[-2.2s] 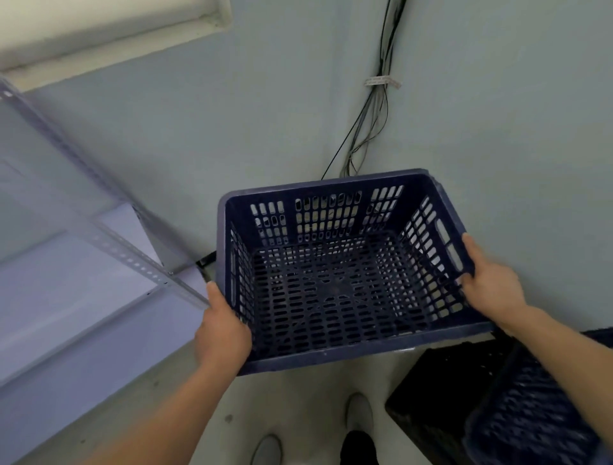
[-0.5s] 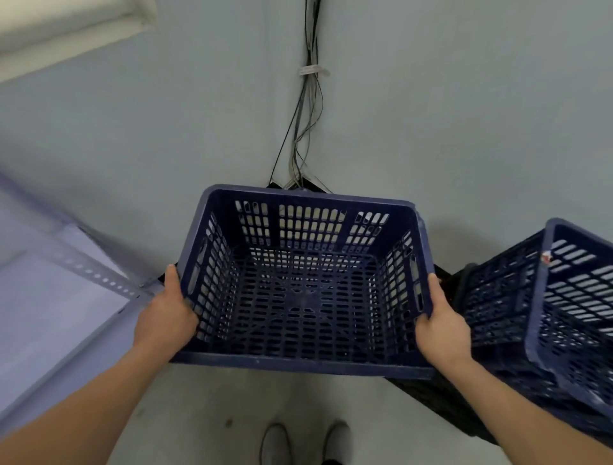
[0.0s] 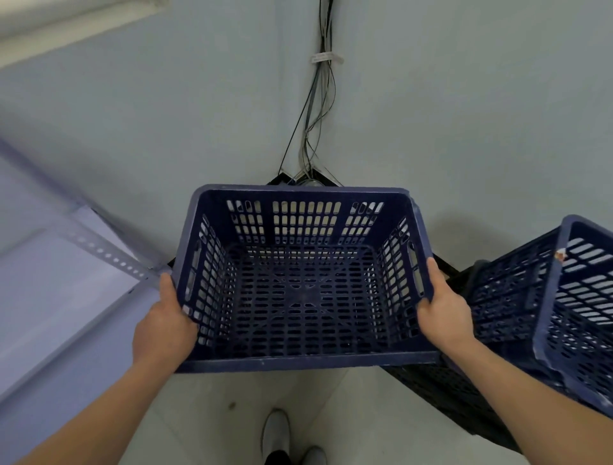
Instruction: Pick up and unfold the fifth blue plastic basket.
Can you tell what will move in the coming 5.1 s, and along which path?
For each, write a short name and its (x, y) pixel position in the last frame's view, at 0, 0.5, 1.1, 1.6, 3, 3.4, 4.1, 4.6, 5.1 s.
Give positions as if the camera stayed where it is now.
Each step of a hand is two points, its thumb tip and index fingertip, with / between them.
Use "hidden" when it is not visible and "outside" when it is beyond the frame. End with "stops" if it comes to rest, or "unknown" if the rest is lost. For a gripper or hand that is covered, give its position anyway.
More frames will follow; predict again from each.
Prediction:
blue plastic basket: (305, 283) (301, 284) (301, 289) (299, 308) (298, 306) (300, 302) (298, 299) (297, 302) (292, 302)
left hand: (179, 317)/(166, 276) (176, 331)/(156, 290) (158, 311)/(145, 272) (142, 297)/(148, 257) (133, 293)/(145, 267) (138, 287)/(146, 265) (135, 291)/(130, 282) (139, 287)/(132, 280) (134, 283)/(128, 276)
right hand: (424, 299)/(434, 253) (419, 298)/(428, 254) (409, 354)/(429, 307) (369, 446)/(408, 400) (374, 445)/(400, 403) (374, 439)/(393, 404) (368, 438)/(386, 413) (366, 440)/(386, 417) (353, 450)/(377, 425)

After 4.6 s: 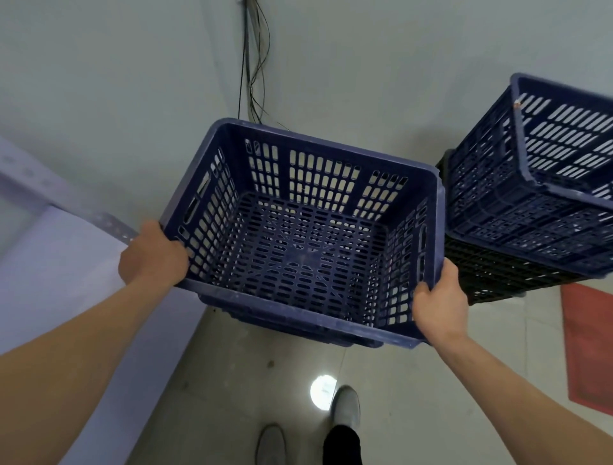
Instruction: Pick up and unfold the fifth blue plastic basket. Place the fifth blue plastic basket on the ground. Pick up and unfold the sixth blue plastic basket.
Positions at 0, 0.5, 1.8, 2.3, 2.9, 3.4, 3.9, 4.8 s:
blue plastic basket: (306, 238) (301, 240) (300, 244) (293, 235) stops
blue plastic basket with red sticker: (541, 175) (541, 175) (541, 175) (541, 175) (541, 175) (541, 175) (609, 169) (603, 205)
left hand: (171, 240)/(160, 237) (164, 238)/(154, 235) (177, 253)/(151, 226) (298, 256)/(274, 216) (533, 218)/(492, 183) (579, 149)/(544, 135) (513, 158)/(502, 137) (554, 237)/(531, 204)
right hand: (426, 284)/(434, 264) (420, 293)/(430, 271) (413, 300)/(429, 278) (482, 290)/(517, 264) outside outside outside outside

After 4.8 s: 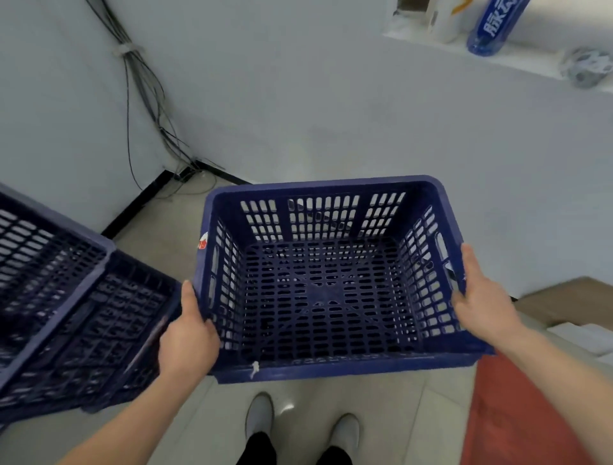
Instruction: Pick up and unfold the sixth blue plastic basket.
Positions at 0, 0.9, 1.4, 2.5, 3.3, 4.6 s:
blue plastic basket with red sticker: (328, 283) (306, 314) (290, 340) (244, 373) (235, 413) (219, 445)
left hand: (206, 319)/(178, 280) (171, 299)/(159, 256) (149, 328)/(139, 282) (82, 381)/(71, 327) (72, 395)/(67, 336) (48, 437)/(44, 376)
right hand: (454, 291)/(464, 239) (422, 394)/(450, 342) (413, 438)/(446, 385) outside/(401, 428) outside outside

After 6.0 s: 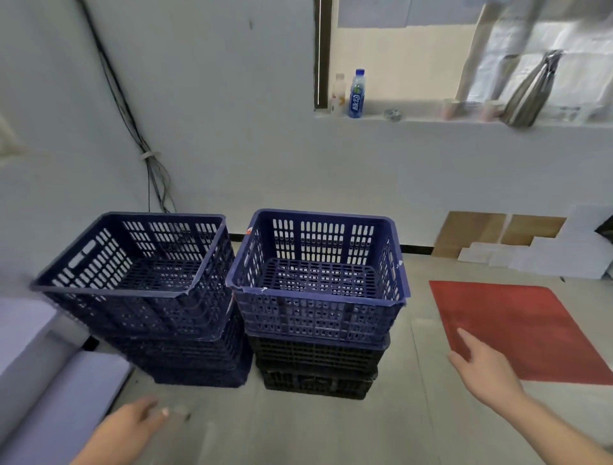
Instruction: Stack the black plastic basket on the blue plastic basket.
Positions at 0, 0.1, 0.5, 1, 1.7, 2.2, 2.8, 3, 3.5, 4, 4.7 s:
right hand: (449, 358)/(458, 333) (446, 354)/(454, 329) (429, 359)/(440, 337) (390, 375)/(409, 363) (374, 339)/(376, 333) (385, 328)/(384, 329) (383, 343)/(389, 332) (367, 362)/(367, 352) (366, 362)/(366, 359) (360, 370)/(369, 360) (358, 375)/(366, 360)

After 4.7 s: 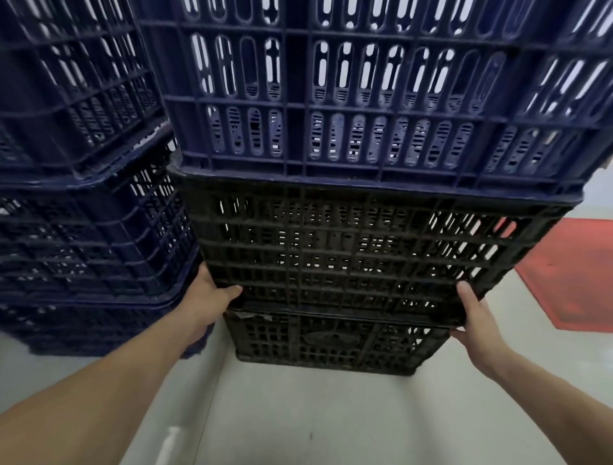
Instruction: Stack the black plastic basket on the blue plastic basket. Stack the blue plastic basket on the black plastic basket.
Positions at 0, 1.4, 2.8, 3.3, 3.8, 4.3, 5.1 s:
blue plastic basket: (67, 82) (67, 82) (67, 82) (67, 82) (37, 85) (27, 83) outside
black plastic basket: (354, 254) (162, 235) stops
dark blue ribbed plastic basket: (96, 235) (96, 235) (96, 235) (96, 235) (96, 235) (96, 235) (68, 266)
left hand: (240, 288)/(222, 259) (86, 273)/(71, 252) unknown
right hand: (465, 285)/(448, 277) (331, 254)/(354, 263) outside outside/(73, 93) outside/(91, 124) (15, 132)/(97, 124) (112, 279)/(153, 257)

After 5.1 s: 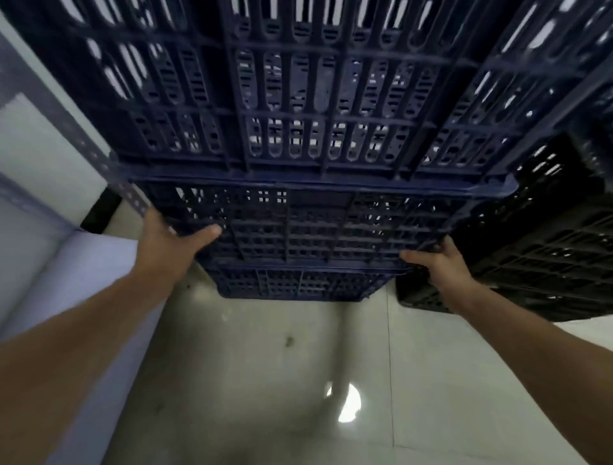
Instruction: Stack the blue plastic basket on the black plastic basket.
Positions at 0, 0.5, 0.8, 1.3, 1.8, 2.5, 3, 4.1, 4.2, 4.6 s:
blue plastic basket: (306, 77) (306, 77) (306, 77) (306, 77) (306, 77) (306, 77) (306, 77) (306, 77) (306, 77) (325, 57)
dark blue ribbed plastic basket: (306, 227) (298, 212) (301, 211) (303, 212) (300, 214) (303, 216) (303, 221) (306, 157) stops
left hand: (223, 223)/(196, 204) (214, 217)/(185, 201) (209, 223)/(193, 205) (217, 229)/(194, 209) stops
right hand: (399, 255)/(418, 233) (373, 261)/(405, 238) (380, 258)/(409, 239) (384, 255)/(410, 235) (384, 253)/(411, 236) (383, 253)/(407, 234) (383, 258)/(403, 242) (600, 54)/outside outside outside

